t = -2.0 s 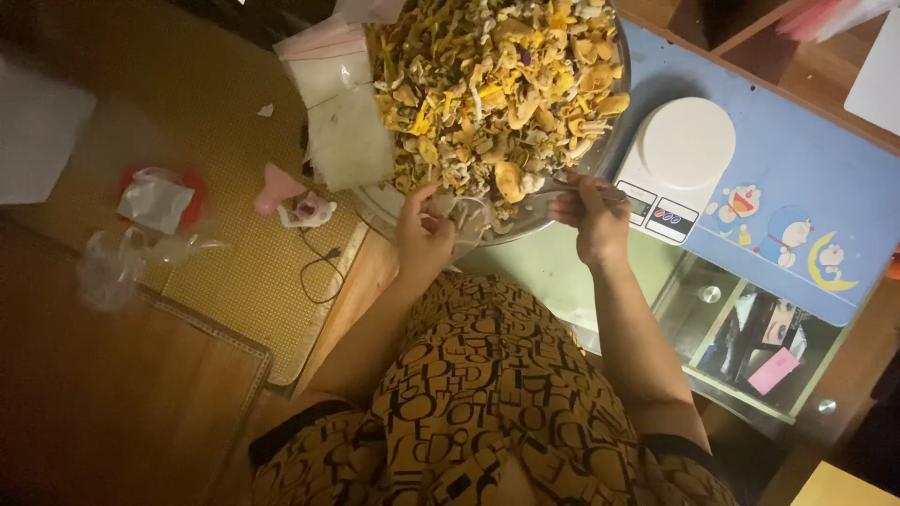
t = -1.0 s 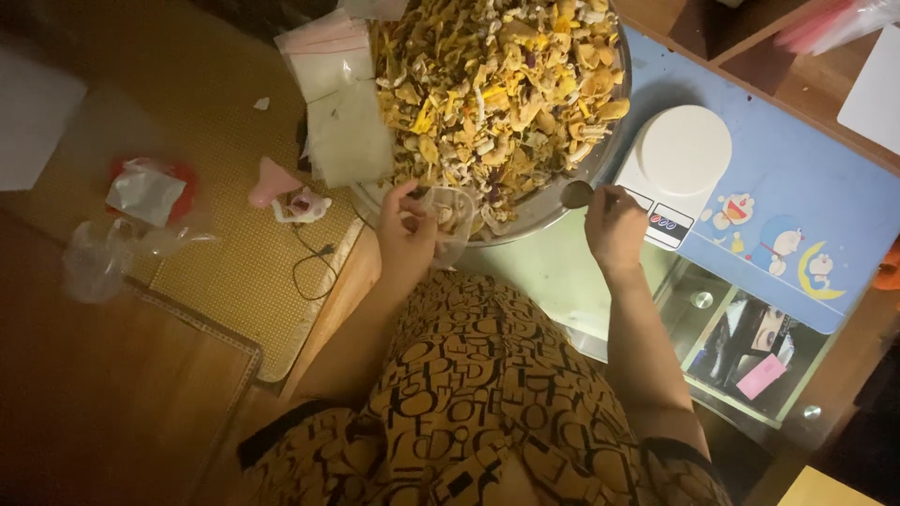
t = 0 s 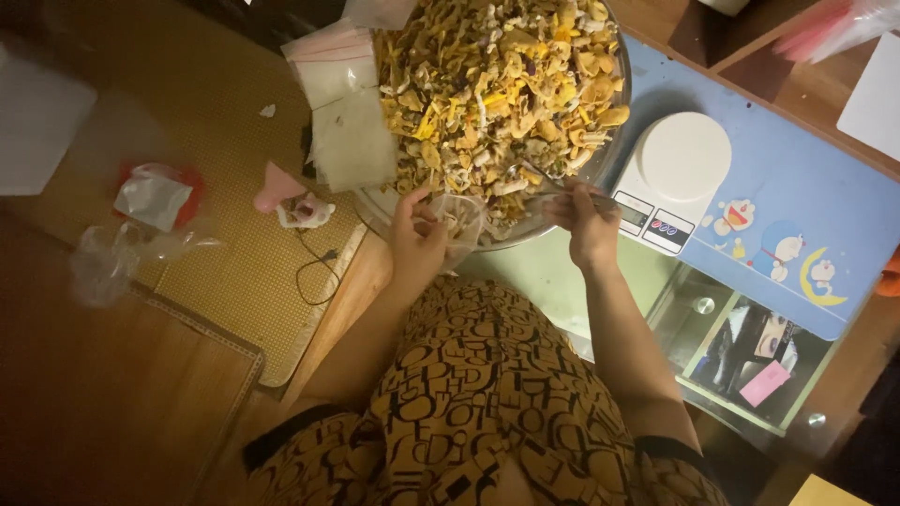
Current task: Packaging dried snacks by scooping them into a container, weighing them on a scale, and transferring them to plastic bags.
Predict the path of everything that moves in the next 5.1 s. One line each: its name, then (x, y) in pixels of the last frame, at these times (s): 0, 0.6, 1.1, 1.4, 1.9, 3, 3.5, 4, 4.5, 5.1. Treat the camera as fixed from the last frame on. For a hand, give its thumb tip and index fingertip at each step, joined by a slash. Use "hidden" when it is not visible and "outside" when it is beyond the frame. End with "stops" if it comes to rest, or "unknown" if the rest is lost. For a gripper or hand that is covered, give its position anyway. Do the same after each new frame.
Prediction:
metal spoon: (557, 184) (511, 223) (547, 199) (546, 199) (552, 187) (605, 191) (567, 195) (562, 190) (533, 204) (603, 183)
clear zip bag with snacks: (456, 225) (460, 229) (422, 231) (433, 232) (442, 227) (437, 228) (443, 226) (447, 226) (454, 224) (432, 226)
left hand: (436, 228)/(424, 192) (442, 225)/(431, 191) (400, 235)/(384, 197) (409, 236)/(396, 197) (419, 230)/(409, 193) (418, 233)/(405, 192) (422, 232)/(411, 193) (423, 230)/(413, 193) (434, 226)/(423, 190) (409, 235)/(397, 192)
right hand: (583, 185)/(569, 187) (526, 234)/(515, 234) (559, 196)/(563, 210) (540, 189)/(534, 204) (570, 180)/(555, 181) (608, 190)/(611, 188) (567, 182)/(559, 190) (574, 181)/(565, 183) (541, 194)/(532, 196) (609, 184)/(609, 182)

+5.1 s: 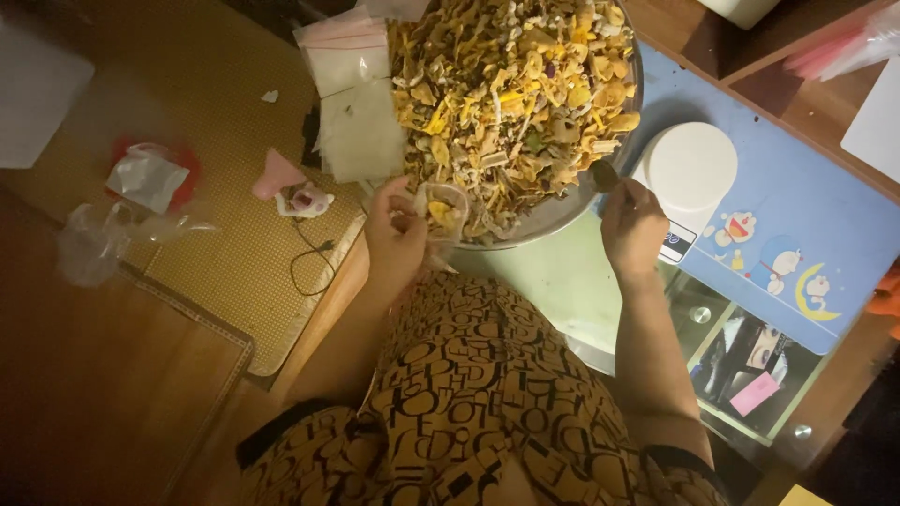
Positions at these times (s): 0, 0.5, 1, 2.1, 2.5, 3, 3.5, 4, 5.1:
metal spoon: (613, 184) (567, 205) (576, 192) (566, 194) (568, 196) (570, 204) stops
clear zip bag with snacks: (442, 218) (450, 222) (460, 222) (468, 206) (537, 226) (629, 231) (650, 248) (665, 118) (676, 144)
left hand: (418, 226)/(408, 182) (427, 229)/(417, 187) (438, 226)/(426, 183) (423, 218)/(412, 173) (472, 210)/(489, 147) (595, 263)/(647, 206) (583, 256)/(606, 186) (492, 230)/(493, 188) (477, 252)/(483, 219)
right hand: (620, 185)/(620, 183) (568, 187)/(558, 205) (595, 187)/(582, 188) (561, 209)/(565, 181) (584, 227)/(590, 202) (594, 243)/(589, 231) (629, 245)/(619, 230) (648, 169)/(657, 159) (639, 264)/(640, 255)

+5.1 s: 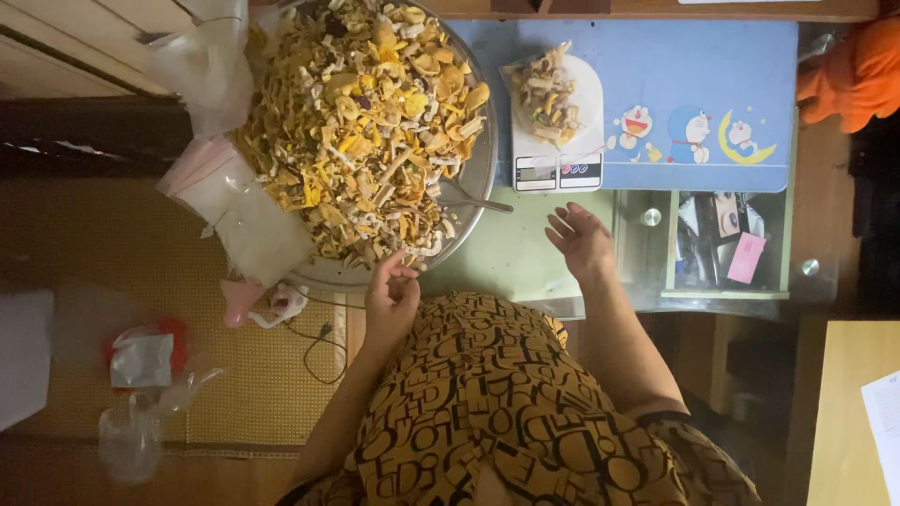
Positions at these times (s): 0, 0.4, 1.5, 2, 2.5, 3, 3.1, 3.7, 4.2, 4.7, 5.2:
clear zip bag with snacks: (544, 97) (544, 97) (562, 220) (476, 274) (473, 290) (478, 294) (478, 294) (478, 302) (481, 303) (475, 296) (471, 292)
left hand: (415, 283)/(405, 252) (412, 285)/(400, 253) (451, 243)/(428, 190) (442, 253)/(457, 232) (456, 259)/(461, 244) (456, 265)/(460, 259) (455, 268)/(459, 261) (471, 272)/(470, 263) (467, 274)/(471, 268) (444, 267)/(451, 269) (438, 257)/(444, 260)
right hand: (574, 214)/(573, 205) (557, 208)/(554, 202) (616, 162)/(607, 177) (545, 220)/(539, 231) (497, 256)/(502, 251) (499, 257)/(498, 257) (499, 257)/(500, 256) (482, 274)/(489, 266) (487, 271)/(488, 271) (491, 264)/(498, 268) (495, 260)/(502, 268)

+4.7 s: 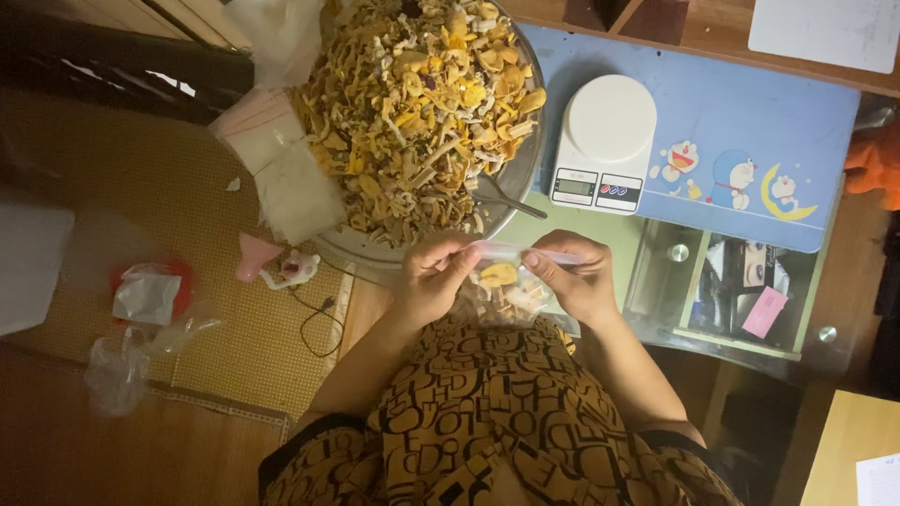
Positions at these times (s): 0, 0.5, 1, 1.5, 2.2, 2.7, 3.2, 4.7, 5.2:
clear zip bag with snacks: (503, 284) (501, 280) (505, 284) (502, 287) (493, 281) (504, 289) (498, 281) (510, 254) (531, 253)
left hand: (478, 250)/(485, 253) (475, 239)/(479, 243) (487, 255)/(490, 252) (492, 260)/(494, 259) (481, 248)/(476, 248) (497, 261)/(497, 262) (482, 252)/(493, 256) (503, 217)/(497, 224) (539, 276)/(528, 244)
right hand: (523, 256)/(529, 261) (528, 253)/(534, 262) (521, 269)/(532, 269) (522, 267)/(520, 263) (542, 255)/(542, 248) (516, 270)/(520, 266) (531, 260)/(528, 258) (529, 278)/(529, 264) (539, 286)/(546, 269)

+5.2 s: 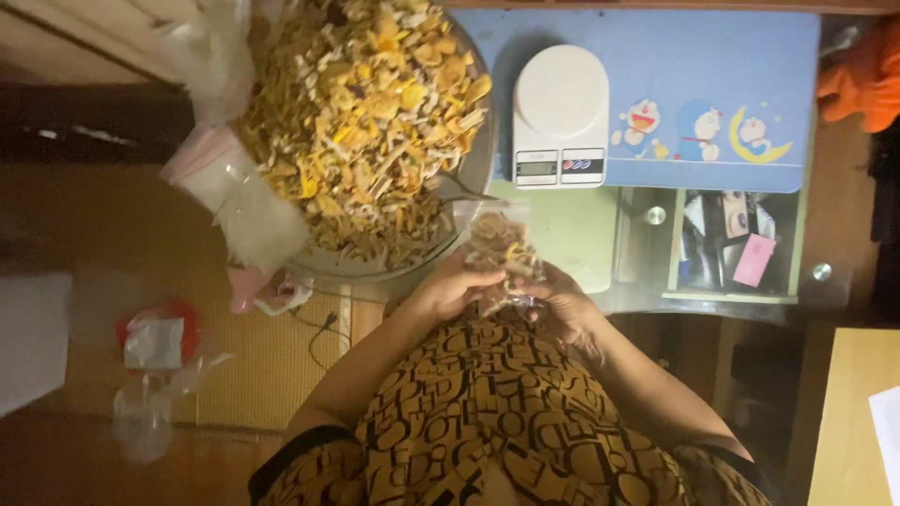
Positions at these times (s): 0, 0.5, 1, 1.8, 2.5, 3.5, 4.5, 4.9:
clear zip bag with snacks: (499, 250) (659, 132) (657, 97) (642, 50) (645, 73) stops
empty clear zip bag: hidden hidden hidden hidden hidden hidden (292, 230) (306, 242)
left hand: (512, 272)/(501, 240) (474, 248)/(472, 225) (435, 253)/(433, 240) (396, 269)/(408, 264) (403, 269)/(402, 264) (305, 217)/(259, 205) (256, 196)/(255, 185) (266, 197)/(256, 189)
right hand: (510, 283)/(519, 263) (658, 157)/(669, 152) (645, 129)/(692, 124) (618, 96)/(632, 54) (536, 189)/(554, 162) (491, 244)/(494, 227) (316, 220)/(301, 220) (367, 240)/(340, 232)

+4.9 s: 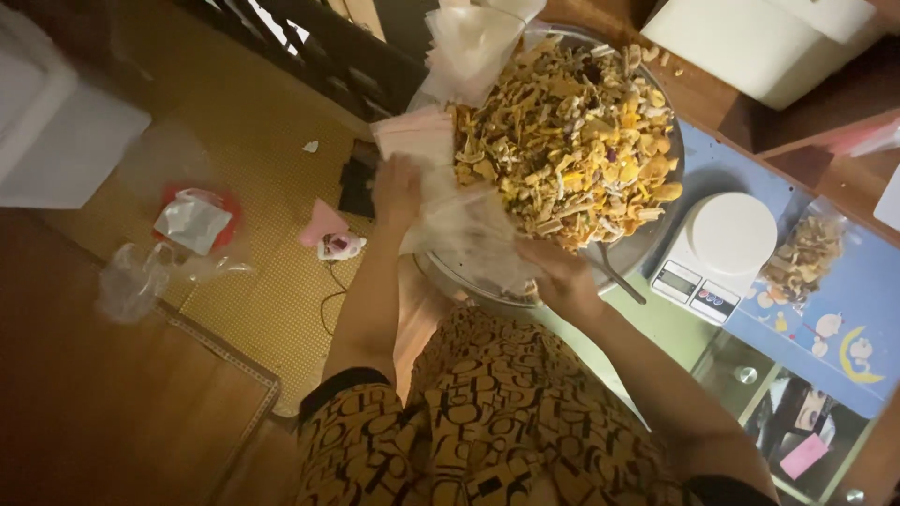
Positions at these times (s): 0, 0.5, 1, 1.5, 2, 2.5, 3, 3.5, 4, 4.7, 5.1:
metal spoon: (613, 274) (613, 274) (613, 274) (613, 274) (613, 274) (613, 274) (613, 274) (613, 274) (613, 274) (623, 251) (581, 317)
empty clear zip bag: (471, 239) (528, 291) (516, 263) (536, 282) (525, 286) (513, 275) (462, 266) (485, 295) (496, 296) stops
left hand: (419, 170)/(407, 157) (491, 270)/(487, 271) (476, 263)/(453, 274) (548, 312)/(519, 322) (513, 300)/(506, 275) (501, 282)/(517, 273) (440, 254)/(452, 249) (472, 281)/(475, 274) (485, 279)/(489, 273) stops
right hand: (528, 266)/(511, 248) (596, 294)/(564, 270) (630, 288)/(618, 272) (539, 285)/(540, 290) (529, 296)/(527, 291) (539, 293)/(538, 276) (557, 288)/(569, 281) (553, 311)/(583, 291) (631, 260)/(629, 262) (648, 239)/(640, 246) (608, 298)/(600, 306)

